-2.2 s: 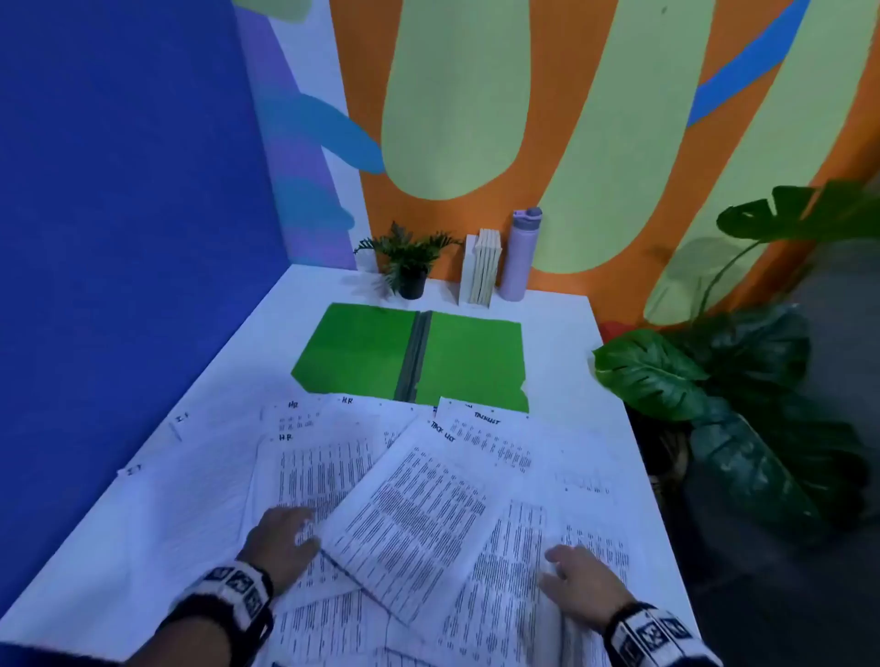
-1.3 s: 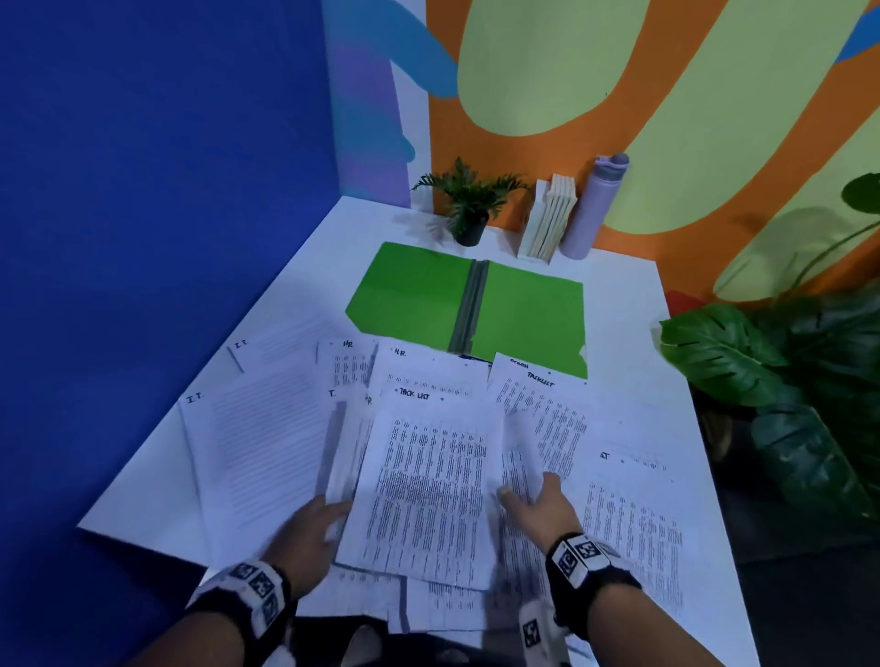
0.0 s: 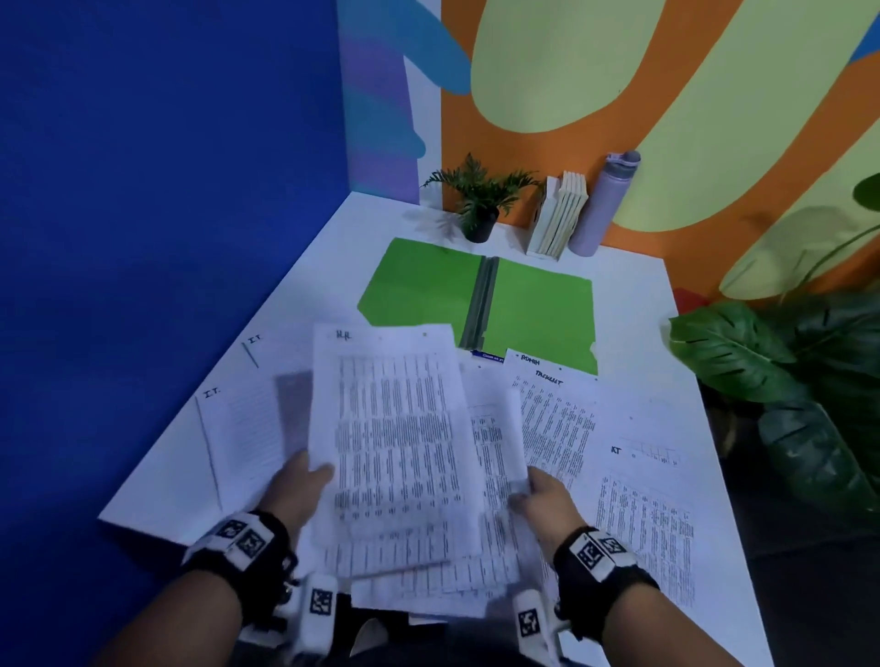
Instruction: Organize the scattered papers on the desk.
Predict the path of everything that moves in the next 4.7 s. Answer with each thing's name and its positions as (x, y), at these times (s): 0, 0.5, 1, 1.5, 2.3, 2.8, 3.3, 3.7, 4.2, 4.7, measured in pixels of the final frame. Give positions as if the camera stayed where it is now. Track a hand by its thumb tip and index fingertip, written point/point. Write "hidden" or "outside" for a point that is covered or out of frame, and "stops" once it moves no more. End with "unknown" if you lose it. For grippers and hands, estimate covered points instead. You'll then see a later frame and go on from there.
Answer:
stack of printed papers with H.R. top sheet: (410, 461) (462, 485) (462, 521) (486, 482) (528, 506) (548, 509) (568, 448) (596, 345) (456, 441) (448, 447)
stack of printed papers with I.T. top sheet: (259, 419) (259, 419) (312, 463) (316, 373) (422, 445) (394, 412) (433, 378) (467, 459) (327, 425) (327, 425)
left hand: (333, 465)/(327, 453) (350, 470)/(334, 441) (290, 535)/(259, 483) (268, 430)/(283, 385) (373, 477)/(359, 434) (333, 440)/(313, 385) (371, 388)/(365, 377) (425, 462)/(429, 459) (402, 436)/(406, 454) (408, 442)/(401, 448)
right hand: (516, 500)/(506, 490) (523, 496)/(522, 496) (526, 512)/(528, 496) (546, 484)/(550, 482) (584, 512)/(590, 489) (612, 507)/(621, 493) (631, 439)/(627, 434) (674, 389)/(670, 372) (515, 416)/(512, 423) (504, 443)/(507, 441)

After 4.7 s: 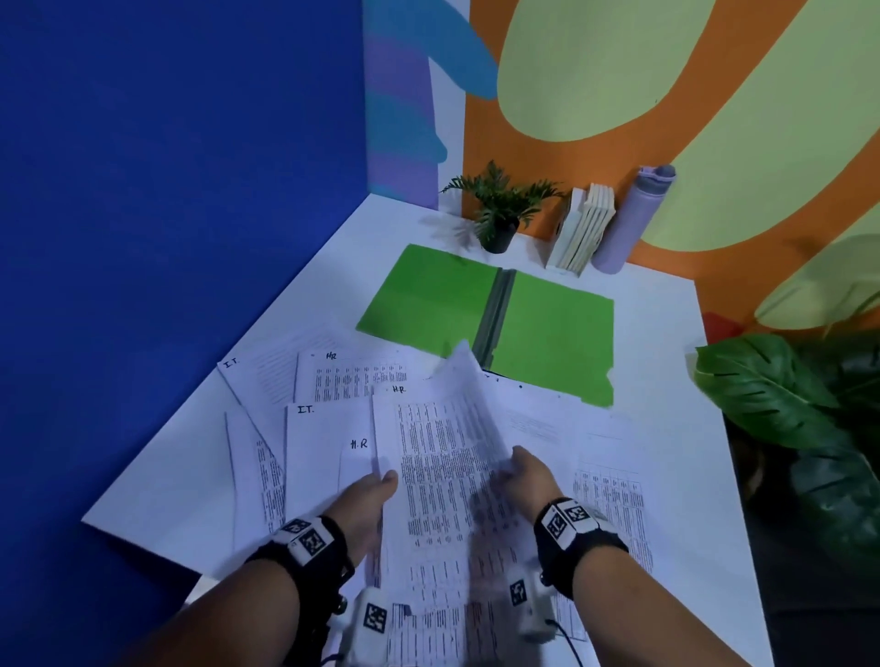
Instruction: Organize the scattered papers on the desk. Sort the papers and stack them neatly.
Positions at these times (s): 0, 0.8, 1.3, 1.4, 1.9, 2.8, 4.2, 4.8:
stack of printed papers with H.R. top sheet: (443, 474) (477, 472) (472, 498) (471, 498) (464, 482) (334, 503) (581, 548) (584, 527)
stack of printed papers with I.T. top sheet: (319, 440) (319, 440) (319, 440) (319, 440) (319, 440) (463, 506) (369, 474) (385, 502)
left hand: (399, 468)/(393, 472) (397, 459)/(402, 422) (395, 451)/(399, 426) (394, 461)/(398, 429) (402, 473)/(404, 436) (275, 506)/(276, 493) (351, 551)/(314, 484) (309, 533)/(295, 492)
right hand: (503, 475)/(505, 474) (548, 495)/(562, 444) (548, 499)/(566, 437) (535, 497)/(556, 441) (511, 483)/(513, 457) (510, 545)/(506, 519) (609, 532)/(641, 489) (449, 492)/(461, 500)

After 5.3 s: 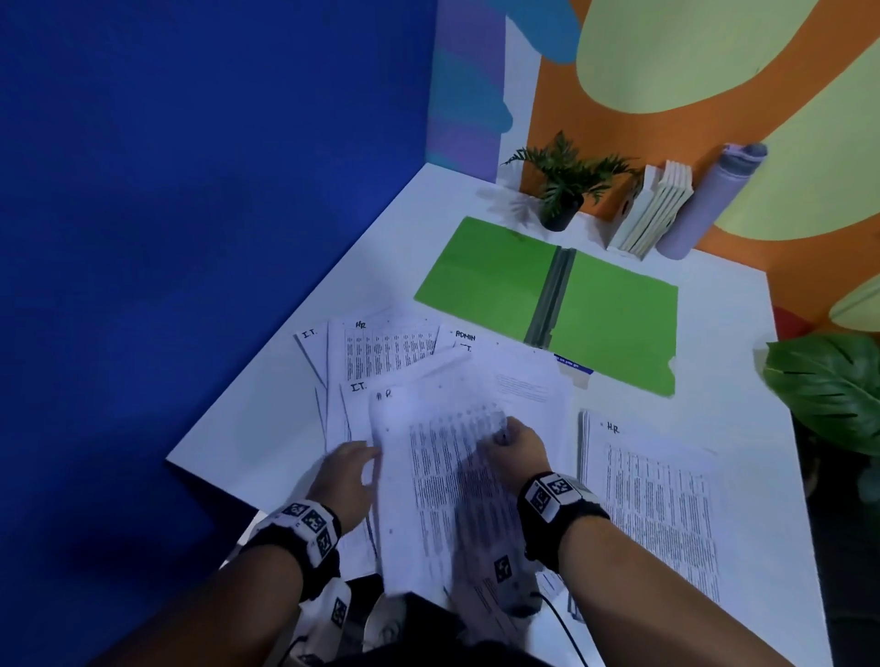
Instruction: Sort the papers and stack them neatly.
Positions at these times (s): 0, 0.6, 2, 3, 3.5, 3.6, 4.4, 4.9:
stack of printed papers with I.T. top sheet: (433, 461) (455, 451) (433, 495) (413, 414) (441, 437) (437, 465) (401, 458) (446, 455)
left hand: (367, 481)/(375, 445) (364, 448)/(366, 438) (354, 476)/(346, 449) (320, 471)/(321, 455) (349, 457)/(349, 471) (362, 454)/(353, 463) (301, 470)/(312, 440) (375, 455)/(382, 422)
right hand: (489, 442)/(499, 443) (535, 451)/(540, 460) (500, 485)/(508, 484) (528, 348)/(534, 304) (524, 423)/(522, 418) (513, 455)/(511, 454) (581, 336)/(580, 341) (512, 411)/(522, 419)

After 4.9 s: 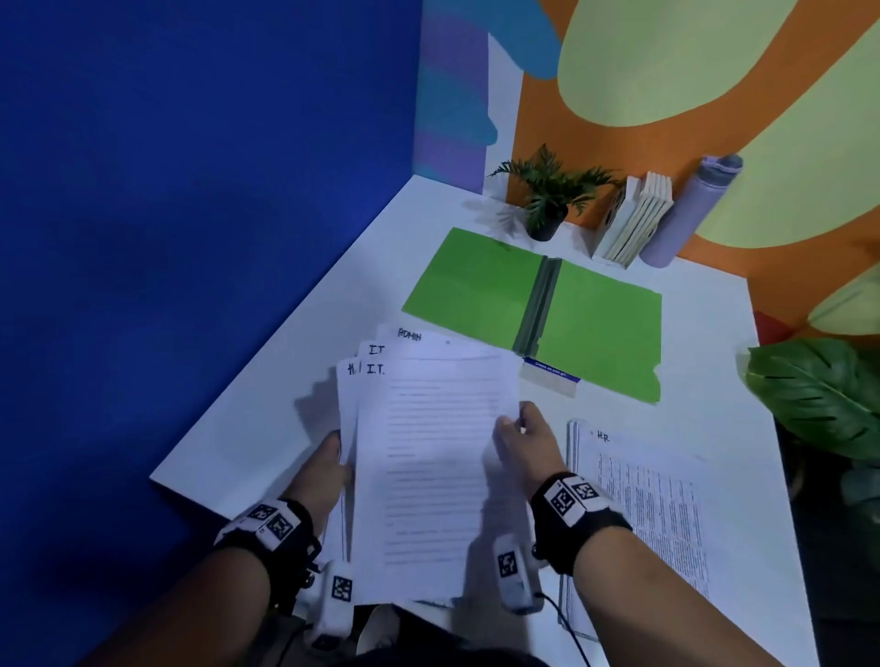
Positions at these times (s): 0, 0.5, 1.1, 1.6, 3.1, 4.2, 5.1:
stack of printed papers with H.R. top sheet: (646, 512) (646, 512) (646, 512) (646, 512) (555, 358) (501, 415) (501, 408)
stack of printed papers with I.T. top sheet: (433, 468) (469, 392) (484, 425) (485, 417) (448, 494) hidden hidden
left hand: (362, 469)/(369, 435) (391, 409)/(398, 384) (411, 421)/(403, 378) (422, 437)/(415, 393) (396, 485)/(393, 482) (453, 435)/(454, 394) (437, 415)/(438, 390)
right hand: (499, 422)/(509, 429) (539, 404)/(543, 376) (574, 444)/(603, 368) (550, 442)/(578, 391) (644, 403)/(642, 383) (584, 448)/(594, 412) (566, 440)/(584, 395)

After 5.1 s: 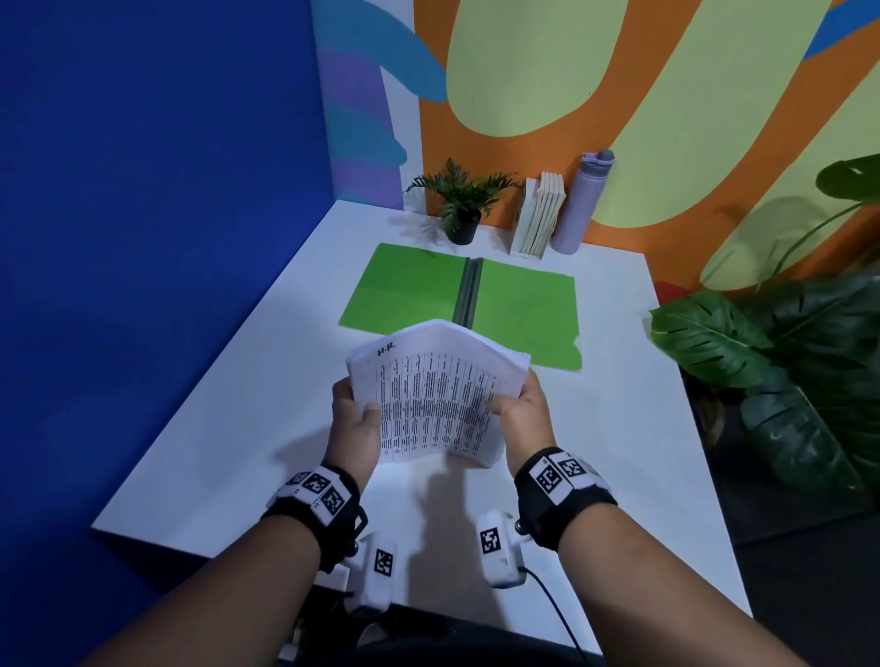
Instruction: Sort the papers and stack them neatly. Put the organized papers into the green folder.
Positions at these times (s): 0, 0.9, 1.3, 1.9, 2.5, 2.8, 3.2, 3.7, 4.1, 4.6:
green folder: (466, 298) (466, 298) (466, 298) (439, 286) (436, 432) (389, 434) (389, 434) (402, 442) (396, 433) (440, 423)
stack of printed papers with H.R. top sheet: (437, 395) (421, 353) (331, 342) (330, 338) (374, 385) (389, 420) (457, 446) (483, 476) (489, 452) (487, 446)
left hand: (371, 405)/(368, 381) (367, 403)/(365, 382) (285, 390)/(282, 373) (282, 388)/(277, 367) (318, 425)/(317, 405) (329, 449)/(331, 422) (383, 450)/(375, 430) (292, 494)/(226, 474) (252, 425)/(251, 433) (391, 454)/(403, 439)
right hand: (488, 406)/(497, 364) (474, 353)/(477, 349) (481, 368)/(485, 358) (477, 383)/(478, 378) (480, 497)/(467, 470) (482, 454)/(477, 444) (510, 461)/(512, 449) (541, 498)/(549, 484) (541, 473)/(547, 462) (532, 461)/(535, 449)

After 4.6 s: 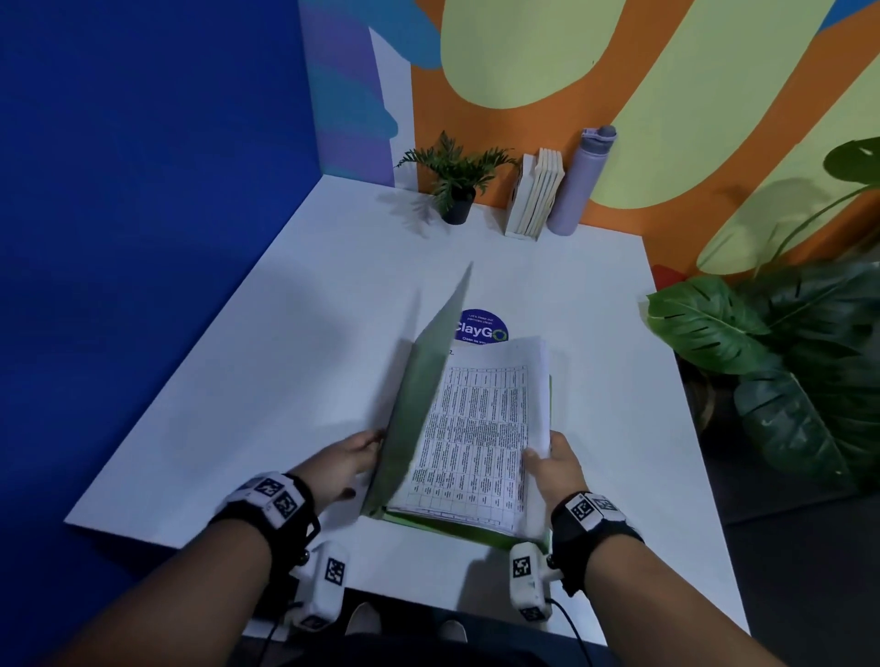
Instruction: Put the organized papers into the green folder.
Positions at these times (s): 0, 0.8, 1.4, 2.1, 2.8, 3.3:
green folder: (433, 419) (468, 413) (468, 417) (466, 394) (475, 318) (478, 305)
left hand: (381, 446)/(394, 430) (413, 518)/(406, 441) (402, 513)/(407, 452) (373, 473)/(385, 430) (401, 388)/(400, 385) (414, 372)/(403, 330)
right hand: (526, 451)/(529, 439) (511, 416)/(500, 425) (540, 414)/(518, 431) (517, 470)/(515, 441) (510, 396)/(516, 383) (509, 379)/(506, 377)

